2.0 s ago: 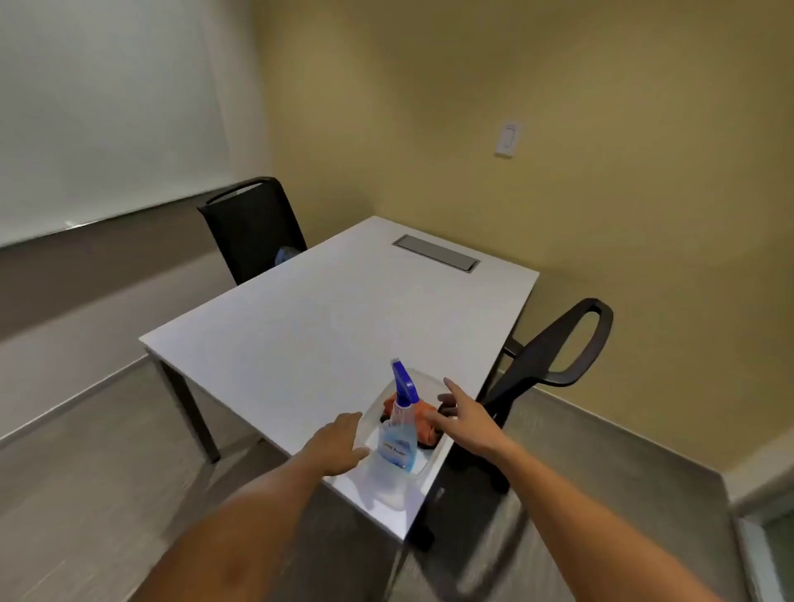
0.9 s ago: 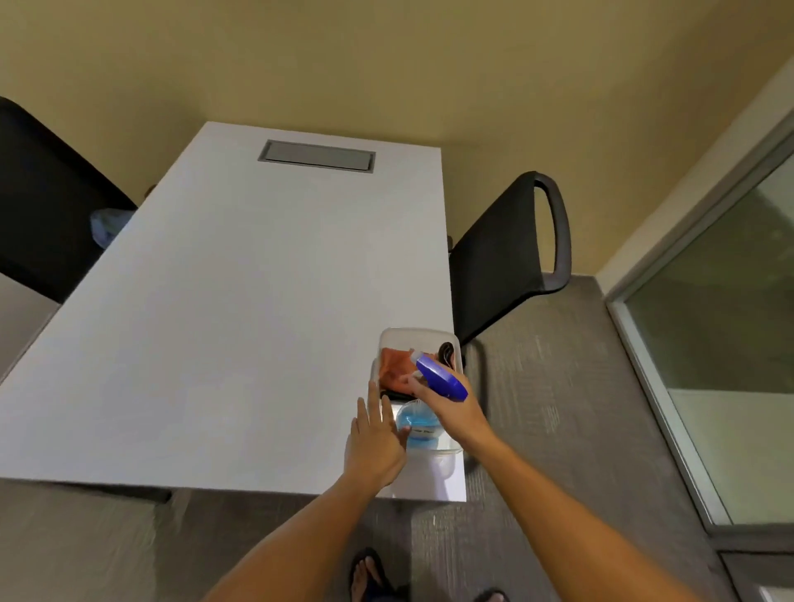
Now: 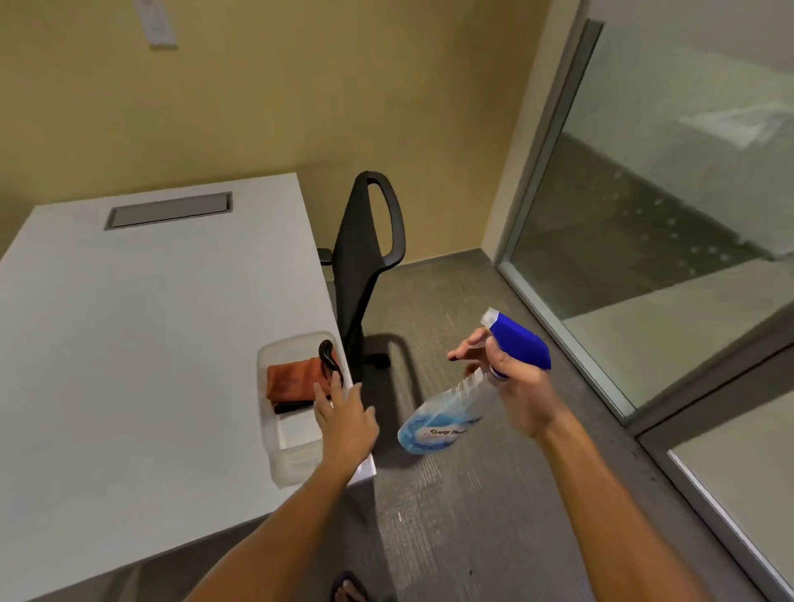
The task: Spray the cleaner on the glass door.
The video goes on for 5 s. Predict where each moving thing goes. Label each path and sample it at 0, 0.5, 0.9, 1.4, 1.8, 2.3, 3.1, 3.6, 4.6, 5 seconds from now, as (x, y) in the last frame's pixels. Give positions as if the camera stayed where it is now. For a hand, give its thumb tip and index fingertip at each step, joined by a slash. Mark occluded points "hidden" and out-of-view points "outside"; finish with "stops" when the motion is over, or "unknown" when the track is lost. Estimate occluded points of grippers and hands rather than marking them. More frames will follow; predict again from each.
spray bottle with blue trigger head: (466, 397) (764, 486) outside outside outside outside outside outside outside outside
left hand: (371, 405)/(357, 382) (587, 429)/(561, 382) (741, 442)/(731, 385) outside outside outside outside outside outside outside
right hand: (481, 335)/(469, 341) outside/(786, 423) outside outside outside outside outside outside outside outside

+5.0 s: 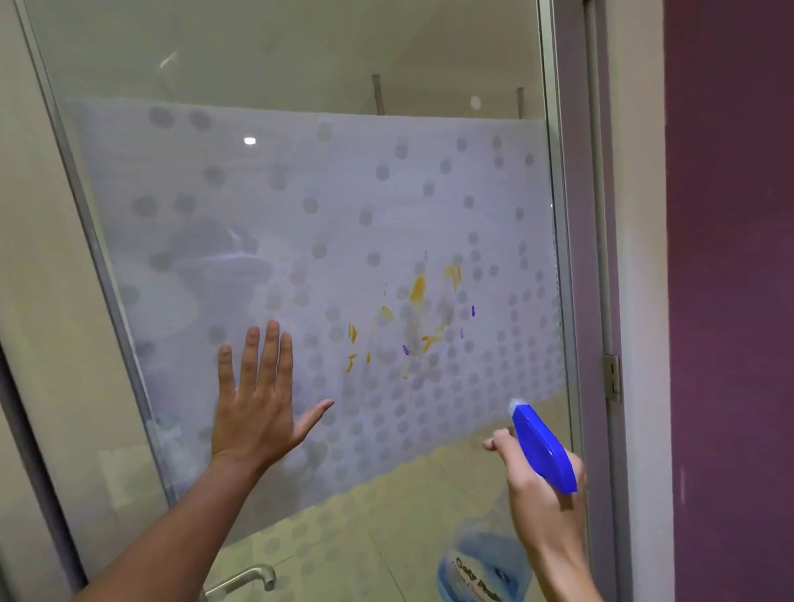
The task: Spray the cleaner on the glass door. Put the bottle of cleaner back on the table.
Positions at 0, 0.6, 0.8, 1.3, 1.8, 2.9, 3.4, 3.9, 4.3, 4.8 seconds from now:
spray bottle with blue trigger head: (506, 515) (589, 536) (555, 555) outside outside hidden hidden hidden hidden hidden
left hand: (325, 398)/(278, 330) (324, 399)/(277, 333) (322, 418)/(277, 359) outside/(226, 555) outside unknown
right hand: (497, 442)/(503, 463) (541, 487)/(541, 492) (508, 532)/(517, 543) outside outside unknown

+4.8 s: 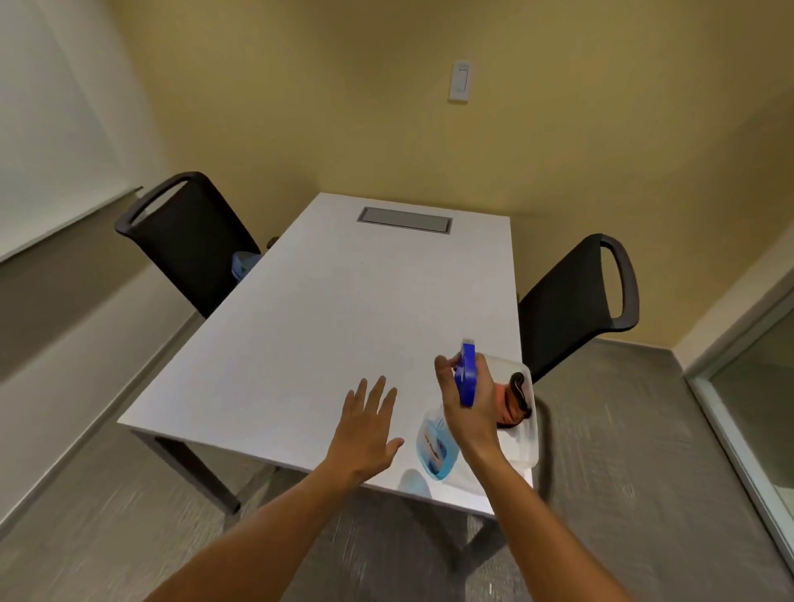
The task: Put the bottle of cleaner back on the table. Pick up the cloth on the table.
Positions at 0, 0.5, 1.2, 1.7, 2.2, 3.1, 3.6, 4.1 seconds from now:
spray bottle with blue trigger head: (449, 416) (432, 390) (423, 381) (436, 370) stops
orange cloth with black trim: (509, 402) (509, 402) (509, 402) (509, 402) (495, 397) (494, 405) (500, 399) (523, 389)
left hand: (410, 433)/(394, 382) (416, 406)/(403, 363) (428, 362)/(439, 331) (485, 359)/(503, 347) (491, 387)/(505, 381) (488, 404)/(506, 387) (494, 395)/(507, 385) (529, 361)/(527, 368)
right hand: (440, 362)/(455, 354) (413, 351)/(439, 342) (412, 373)/(449, 353) (491, 400)/(519, 380) (499, 404)/(514, 406) (496, 400)/(502, 405) (497, 396)/(500, 397) (534, 393)/(543, 392)

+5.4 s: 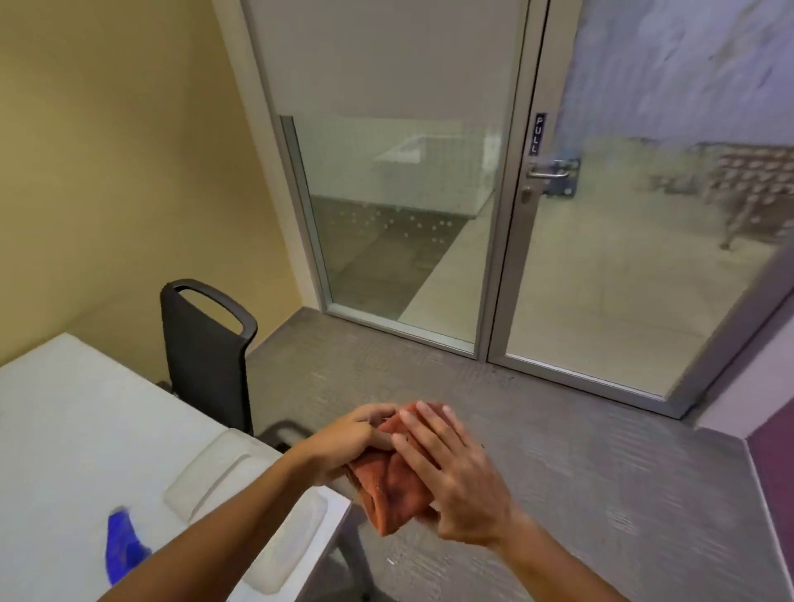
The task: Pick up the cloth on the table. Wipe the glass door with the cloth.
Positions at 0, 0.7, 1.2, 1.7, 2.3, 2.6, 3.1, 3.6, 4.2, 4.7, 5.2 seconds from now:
orange cloth with black trim: (397, 472) (581, 433) (624, 343) (631, 266) (690, 199) (688, 175) (707, 97) outside outside outside (752, 1)
left hand: (393, 447)/(419, 425) (581, 396)/(581, 387) (597, 324)/(596, 304) (594, 261)/(596, 234) (648, 204)/(645, 178) (641, 174)/(646, 149) (650, 74)/(658, 36) outside outside outside outside
right hand: (403, 500)/(390, 428) (592, 427)/(580, 399) (636, 342)/(628, 323) (647, 263)/(641, 255) (711, 195)/(700, 189) (708, 176)/(702, 163) (731, 110)/(724, 81) outside outside outside (716, 9)/outside

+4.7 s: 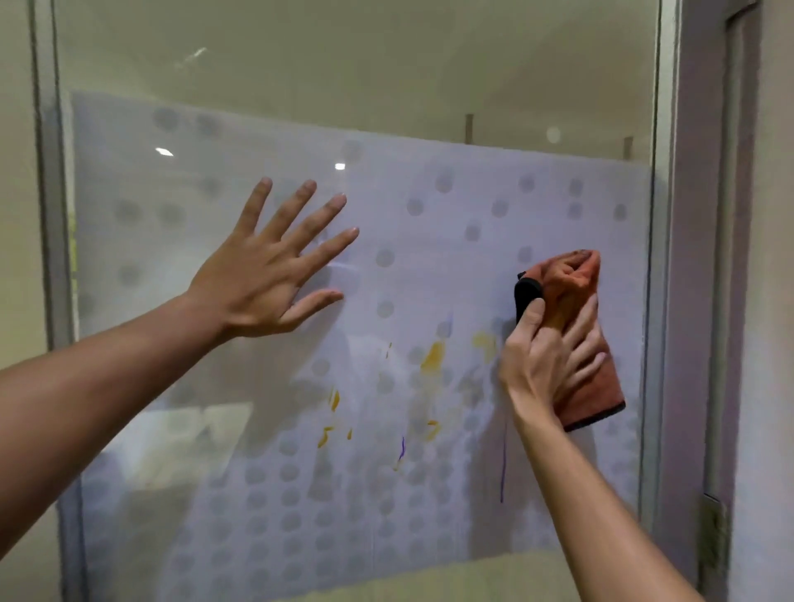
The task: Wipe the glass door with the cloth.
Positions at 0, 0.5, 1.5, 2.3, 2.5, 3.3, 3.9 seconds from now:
orange cloth with black trim: (571, 338) (439, 345) (508, 358) (562, 422) (525, 439) (359, 449) (423, 490)
left hand: (339, 288)/(347, 224) (324, 271)/(350, 222) (322, 269)/(348, 220) (324, 270)/(348, 219) (321, 270)/(347, 219) (322, 272)/(348, 220) (322, 298)/(341, 245)
right hand: (539, 302)/(571, 297) (381, 350)/(415, 296) (485, 398)/(452, 367) (532, 395)/(575, 387) (498, 408)/(512, 407) (317, 485)/(302, 434) (421, 516)/(377, 509)

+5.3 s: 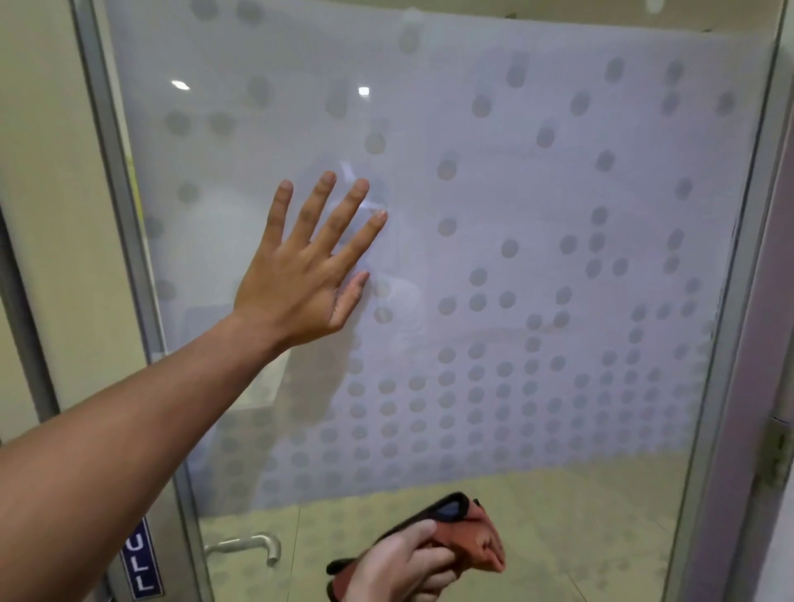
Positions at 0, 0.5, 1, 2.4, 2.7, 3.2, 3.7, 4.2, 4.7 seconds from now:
orange cloth with black trim: hidden hidden (411, 374) (632, 355) (604, 325) (473, 283) (389, 428) (404, 529) (399, 422)

